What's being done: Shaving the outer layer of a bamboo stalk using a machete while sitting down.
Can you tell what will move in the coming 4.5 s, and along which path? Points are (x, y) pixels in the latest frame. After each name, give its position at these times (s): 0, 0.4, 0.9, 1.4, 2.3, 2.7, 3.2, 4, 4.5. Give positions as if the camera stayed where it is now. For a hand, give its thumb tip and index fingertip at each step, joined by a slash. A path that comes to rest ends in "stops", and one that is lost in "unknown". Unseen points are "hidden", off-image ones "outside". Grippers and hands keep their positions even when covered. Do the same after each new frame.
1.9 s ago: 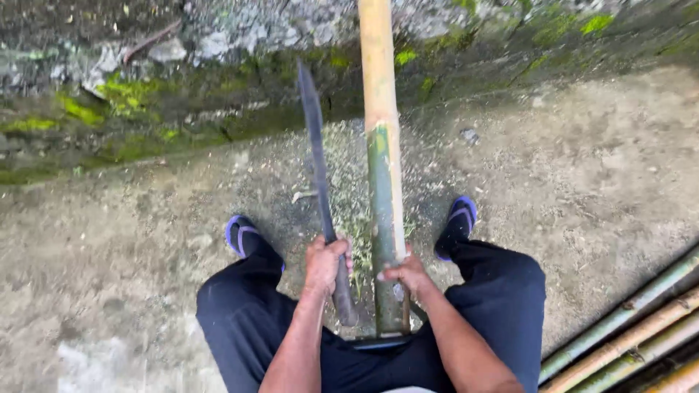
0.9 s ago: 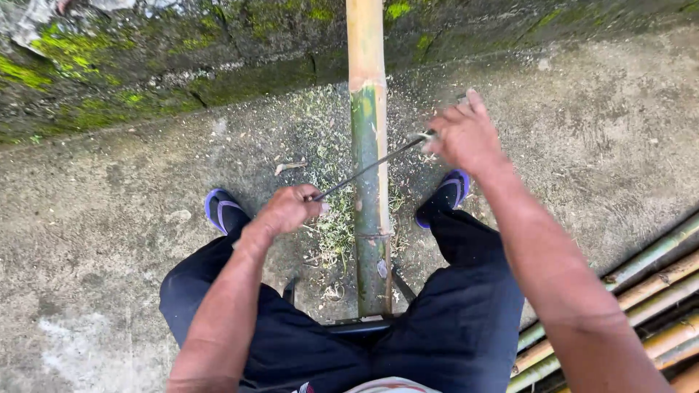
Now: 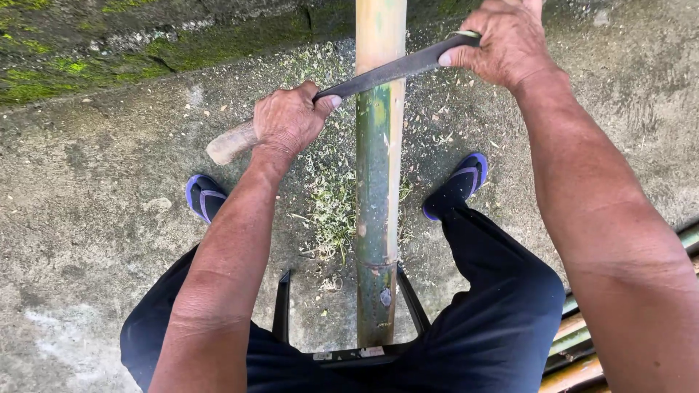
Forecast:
machete: (355, 85) (361, 90) (357, 135) (347, 235) (349, 126) (344, 198) (350, 222) (353, 108) (353, 218)
left hand: (342, 101)/(317, 109) (339, 110)/(320, 119) (329, 156)/(312, 168) (325, 247)/(307, 251) (331, 138)/(302, 147) (330, 208)/(305, 212) (338, 231)/(312, 235) (339, 122)/(306, 129) (341, 228)/(313, 233)
right hand: (443, 69)/(458, 51) (438, 64)/(457, 40) (421, 120)/(431, 107) (407, 234)/(423, 219) (419, 118)/(430, 108) (409, 194)/(423, 184) (412, 223)/(428, 210) (422, 101)/(434, 93) (418, 212)/(431, 204)

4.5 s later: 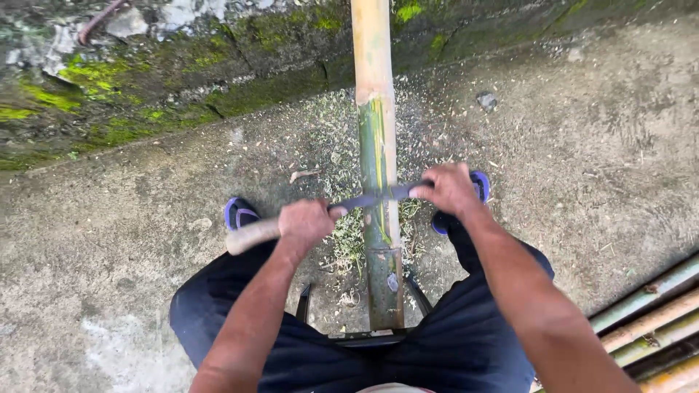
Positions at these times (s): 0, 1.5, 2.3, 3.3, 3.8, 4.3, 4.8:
machete: (355, 203) (353, 188) (361, 176) (352, 201) (361, 163) (363, 157) (363, 144)
left hand: (345, 208)/(322, 217) (349, 196)/(328, 203) (348, 182)/(323, 194) (338, 207)/(319, 216) (351, 166)/(327, 179) (351, 160)/(326, 172) (354, 150)/(329, 160)
right hand: (411, 198)/(423, 192) (412, 183)/(424, 177) (416, 170)/(431, 168) (399, 199)/(421, 188) (418, 160)/(436, 157) (423, 149)/(448, 149) (426, 145)/(442, 139)

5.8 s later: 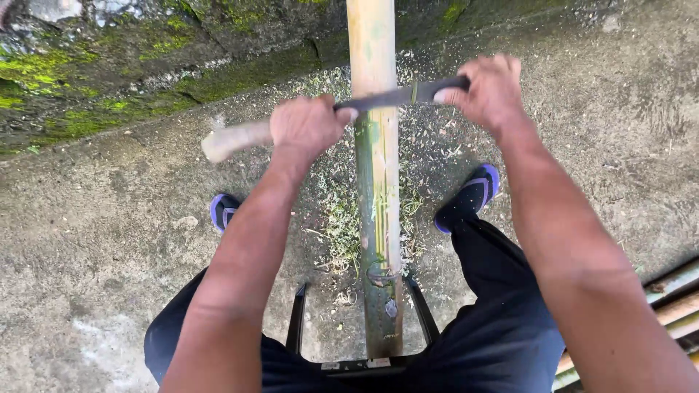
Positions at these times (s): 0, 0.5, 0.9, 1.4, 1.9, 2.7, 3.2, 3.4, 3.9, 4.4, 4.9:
machete: (360, 104) (359, 124) (355, 163) (354, 259) (354, 164) (356, 223) (359, 203) (357, 188) (358, 250) (359, 232) (356, 279)
left hand: (355, 115)/(326, 126) (349, 132)/(320, 142) (344, 176)/(320, 174) (342, 269)/(324, 262) (342, 172)/(314, 184) (344, 231)/(321, 234) (347, 213)/(325, 209) (347, 198)/(323, 202) (348, 258)/(325, 259) (347, 239)/(324, 244) (349, 287)/(323, 290)
right hand: (435, 103)/(454, 96) (427, 124)/(449, 115) (420, 161)/(443, 142) (411, 258)/(432, 240) (424, 165)/(445, 156) (419, 227)/(440, 216) (420, 203)/(440, 187) (419, 187)/(442, 173) (419, 255)/(439, 237) (418, 239)/(438, 223) (419, 285)/(440, 276)

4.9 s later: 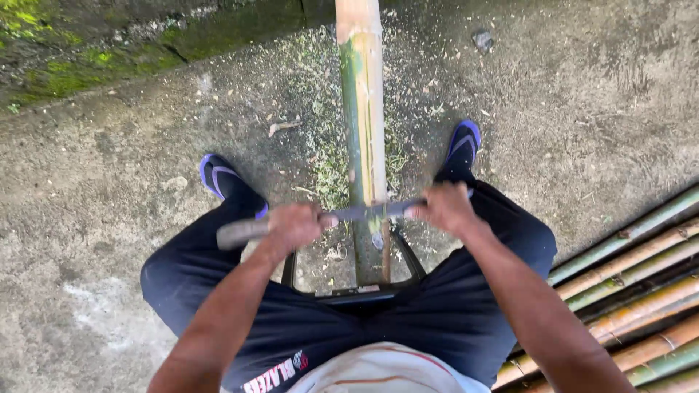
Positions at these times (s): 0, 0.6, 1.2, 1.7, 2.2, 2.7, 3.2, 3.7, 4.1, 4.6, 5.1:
machete: (346, 214) (344, 89) (350, 198) (350, 202) (353, 219) (352, 122) (353, 209) (351, 173) (350, 202) (351, 190) (351, 172)
left hand: (340, 219)/(315, 225) (335, 100)/(308, 108) (343, 203)/(319, 211) (345, 209)/(320, 218) (341, 211)/(317, 213) (339, 128)/(313, 145) (341, 215)/(319, 223) (339, 179)/(316, 186) (341, 201)/(318, 208) (342, 202)/(321, 209) (341, 176)/(317, 191)
right hand: (407, 217)/(426, 210) (408, 83)/(428, 70) (412, 193)/(429, 181) (413, 203)/(433, 195) (413, 200)/(436, 192) (418, 114)/(435, 107) (416, 208)/(434, 195) (411, 173)/(425, 161) (410, 202)/(426, 191) (413, 188)/(425, 173) (411, 165)/(429, 158)

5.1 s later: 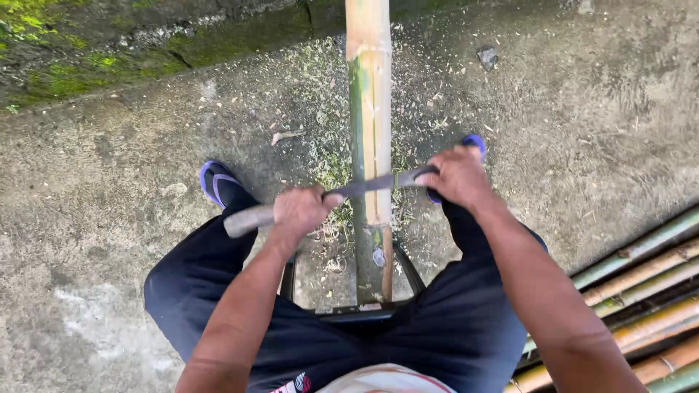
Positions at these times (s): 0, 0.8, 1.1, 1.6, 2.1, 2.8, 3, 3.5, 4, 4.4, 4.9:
machete: (354, 189) (348, 143) (353, 64) (352, 59) (352, 88) (356, 173) (356, 180) (365, 85) (358, 193) (353, 159) (359, 157)
left hand: (344, 194)/(319, 208) (338, 148)/(307, 162) (339, 78)/(309, 89) (340, 70)/(312, 83) (341, 99)/(312, 110) (345, 186)/(323, 186) (349, 189)/(328, 189) (343, 100)/(313, 106) (344, 204)/(320, 211) (341, 168)/(314, 175) (344, 169)/(315, 176)
right hand: (416, 184)/(434, 178) (421, 137)/(435, 134) (426, 58)/(440, 50) (431, 49)/(441, 37) (423, 78)/(436, 67) (418, 168)/(431, 159) (419, 173)/(429, 159) (431, 77)/(445, 69) (420, 185)/(429, 174) (421, 153)/(428, 140) (426, 153)/(437, 142)

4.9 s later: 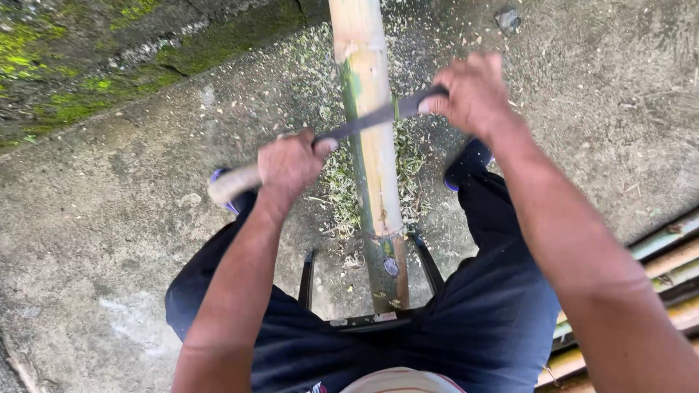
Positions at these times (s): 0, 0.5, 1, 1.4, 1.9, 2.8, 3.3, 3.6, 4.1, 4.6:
machete: (352, 128) (352, 153) (358, 199) (361, 199) (359, 211) (360, 167) (355, 171) (362, 190) (353, 116) (357, 150)
left hand: (336, 141)/(310, 152) (341, 164)/(315, 174) (347, 207)/(324, 213) (351, 210)/(333, 218) (346, 199)/(324, 206) (343, 179)/(321, 190) (343, 180)/(324, 186) (346, 199)/(323, 206) (335, 134)/(319, 142) (337, 157)/(321, 169)
right hand: (422, 116)/(435, 104) (421, 135)/(435, 126) (423, 183)/(436, 173) (426, 185)/(436, 168) (426, 195)/(438, 179) (428, 154)/(439, 139) (417, 154)/(428, 136) (427, 179)/(446, 165) (414, 102)/(431, 93) (414, 143)/(438, 132)

